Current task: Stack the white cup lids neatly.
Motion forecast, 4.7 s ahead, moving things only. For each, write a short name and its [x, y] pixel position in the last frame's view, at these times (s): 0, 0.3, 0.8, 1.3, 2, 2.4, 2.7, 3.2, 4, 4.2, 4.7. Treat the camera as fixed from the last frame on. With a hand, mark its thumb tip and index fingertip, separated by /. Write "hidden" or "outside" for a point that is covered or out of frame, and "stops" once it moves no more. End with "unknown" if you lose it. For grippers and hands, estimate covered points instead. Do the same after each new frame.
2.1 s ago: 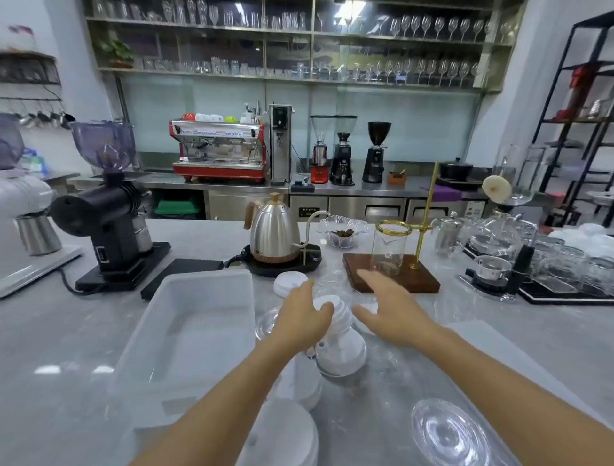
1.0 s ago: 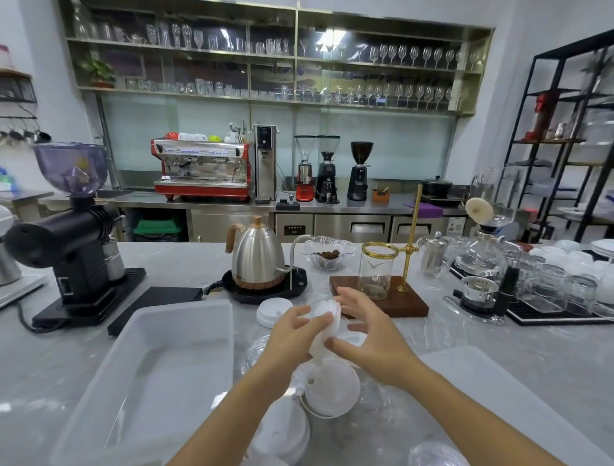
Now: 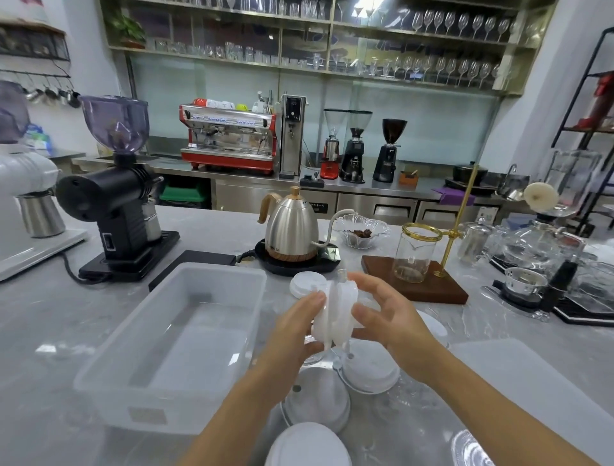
white cup lid: [334, 313] [326, 320] [318, 323] [302, 328] [299, 330] [302, 330] [302, 334] [304, 335] [281, 324] [279, 324] [292, 327]
white cup lid: [369, 366] [369, 366] [369, 366] [369, 366] [368, 344] [368, 302] [350, 305] [314, 332] [284, 322] [282, 322] hidden
white cup lid: [317, 399] [317, 399] [317, 399] [317, 399] [317, 399] [317, 399] [317, 399] [317, 399] [317, 399] [315, 398] [348, 348]
left hand: [322, 293]/[340, 292] [320, 302]/[336, 299] [319, 304]/[329, 287] [296, 290]/[316, 285] [297, 293]/[315, 288] [294, 293]/[318, 290] [300, 292]/[331, 297] [309, 298]/[339, 305] [271, 296]/[295, 290] [268, 295]/[295, 289] [299, 304]/[304, 299]
right hand: [351, 301]/[347, 273] [335, 309]/[335, 281] [317, 327]/[317, 281] [320, 311]/[320, 280] [361, 374]/[351, 325] [364, 292]/[363, 290] [344, 307]/[348, 286] [308, 330]/[309, 296] [324, 399]/[311, 338] [318, 428]/[302, 353] [350, 373]/[343, 317]

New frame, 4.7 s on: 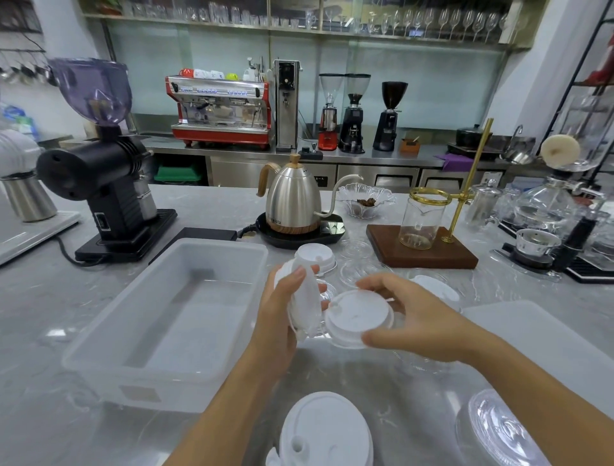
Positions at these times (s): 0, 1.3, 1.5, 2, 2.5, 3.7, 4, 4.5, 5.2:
white cup lid: [300, 298] [317, 308] [317, 309] [320, 310] [309, 306] [316, 313] [325, 312] [326, 309] [307, 297]
white cup lid: [359, 317] [332, 311] [333, 311] [334, 313] [319, 304] [323, 311] [332, 309] [330, 304] hidden
white cup lid: [436, 291] [436, 291] [436, 291] [436, 291] [436, 291] [436, 291] [434, 292] [428, 273] [341, 281]
left hand: [307, 274]/[311, 269] [342, 281]/[332, 256] [336, 285]/[330, 257] [339, 281]/[328, 257] [312, 276]/[321, 260] [321, 290]/[329, 273] [332, 287]/[341, 275] [326, 283]/[337, 270] [322, 275]/[315, 258]
right hand: [363, 341]/[353, 285] [319, 260]/[328, 285] [319, 263]/[328, 284] [317, 269]/[323, 269] [312, 305]/[313, 265] [421, 283]/[422, 260] [430, 287]/[458, 270] [406, 290]/[437, 257] [326, 307]/[354, 239]

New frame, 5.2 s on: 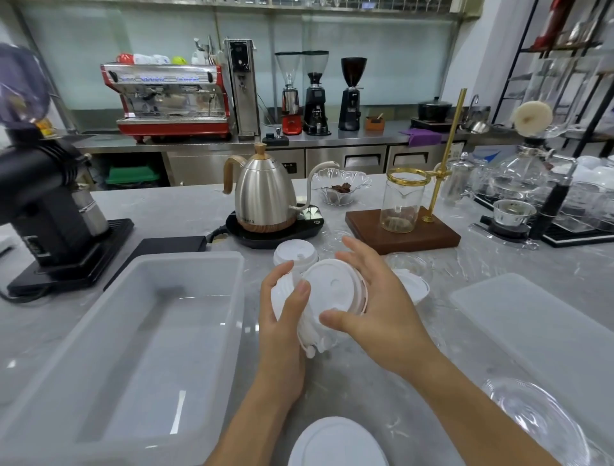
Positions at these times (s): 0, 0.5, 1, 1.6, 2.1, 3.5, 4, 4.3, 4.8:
white cup lid: [296, 309] [298, 299] [304, 303] [303, 304] [297, 305] [303, 311] [309, 311] [324, 316] [333, 321]
white cup lid: [333, 291] [326, 288] [320, 301] hidden hidden hidden hidden hidden hidden
white cup lid: [411, 285] [411, 285] [411, 285] [411, 285] [391, 286] [350, 303] [349, 312] [350, 316] [362, 320]
left hand: [310, 284]/[298, 262] [331, 298]/[302, 263] [334, 295]/[307, 266] [336, 306]/[304, 269] [320, 296]/[297, 265] [316, 299]/[307, 275] [334, 306]/[314, 270] [359, 324]/[332, 268] [367, 340]/[341, 272]
right hand: [318, 318]/[339, 237] [321, 296]/[308, 279] [345, 294]/[306, 328] [344, 288]/[288, 294] [382, 297]/[382, 273] [356, 281]/[339, 286] [355, 285]/[338, 267] [353, 292]/[338, 283] [358, 279]/[327, 309]

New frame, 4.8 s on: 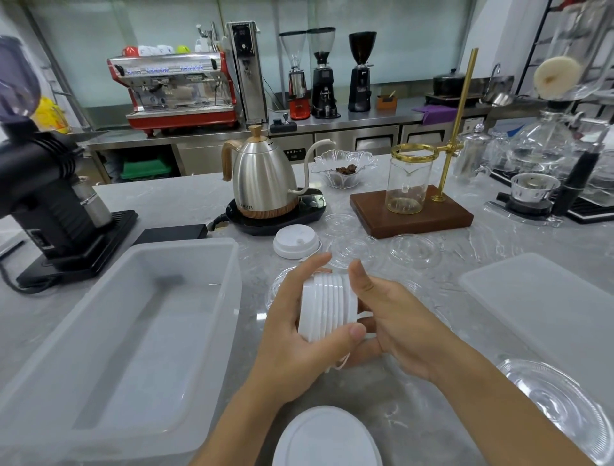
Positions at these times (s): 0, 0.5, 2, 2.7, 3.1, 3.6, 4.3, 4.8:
white cup lid: [323, 307] [329, 312] [287, 291] [278, 297] [278, 295] [275, 293] [267, 292] [264, 291]
white cup lid: [296, 241] [296, 241] [289, 240] [328, 218] [316, 245] [289, 281] [280, 284] hidden
left hand: [359, 326]/[331, 255] [372, 338]/[342, 264] [319, 289]/[294, 251] [287, 280]/[284, 253] [275, 272]/[283, 254] [265, 264]/[275, 256] [261, 263]/[277, 259] [268, 267]/[268, 253]
right hand: [349, 262]/[321, 295] [350, 256]/[311, 295] [282, 254]/[308, 234] [319, 232]/[338, 193] [326, 280]/[321, 224] [313, 312]/[276, 270] [293, 307]/[271, 271] [295, 299]/[273, 290]

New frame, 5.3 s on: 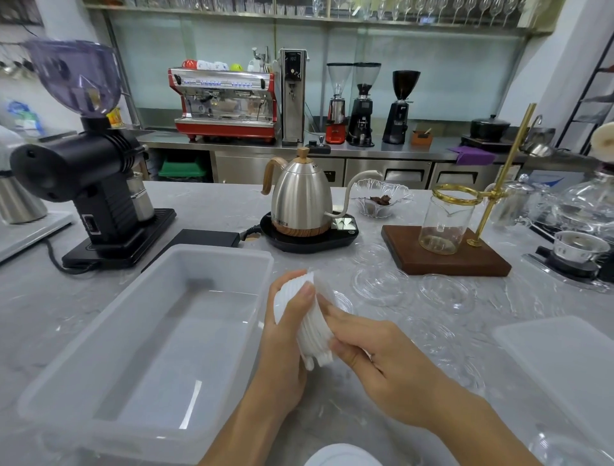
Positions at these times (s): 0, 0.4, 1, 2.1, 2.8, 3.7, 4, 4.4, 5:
white cup lid: [303, 315] [301, 302] [349, 300] [349, 292] [350, 292] [222, 264] [199, 247] [197, 282] [200, 305]
left hand: [317, 288]/[317, 285] [335, 310]/[307, 272] [327, 284]/[324, 253] [334, 304]/[309, 274] [340, 306]/[316, 288] [187, 249]/[188, 201] [157, 255]/[167, 236] [170, 304]/[164, 304] [167, 334]/[174, 330]
right hand: [333, 336]/[308, 310] [333, 332]/[331, 357] [326, 328]/[354, 312] [367, 288]/[368, 269] [371, 284]/[375, 269] [184, 220]/[202, 178] [215, 238]/[231, 233] [208, 266]/[216, 276] [187, 280]/[209, 281]

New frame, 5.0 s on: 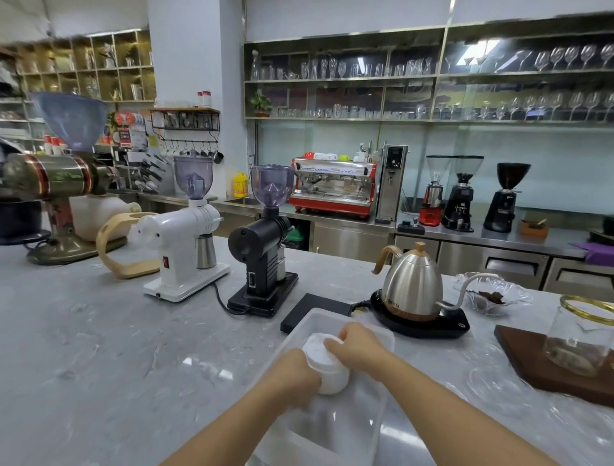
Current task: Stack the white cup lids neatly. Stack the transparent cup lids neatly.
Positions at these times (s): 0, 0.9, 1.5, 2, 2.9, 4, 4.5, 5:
transparent cup lid: [453, 417] [453, 417] [453, 417] [452, 408] [451, 402] [463, 399] [462, 395] [456, 390]
left hand: [307, 381]/[312, 380] [308, 368]/[316, 359] [412, 350]/[417, 331] [482, 438]/[419, 365] [469, 427]/[423, 363] [496, 433]/[451, 352] [481, 403]/[436, 349] [464, 387]/[448, 371]
right hand: [324, 340]/[343, 345] [320, 363]/[338, 357] [480, 323]/[464, 315] [466, 395]/[463, 376] [470, 389]/[461, 375] [502, 384]/[477, 369] [502, 404]/[509, 378] [526, 439]/[549, 417]

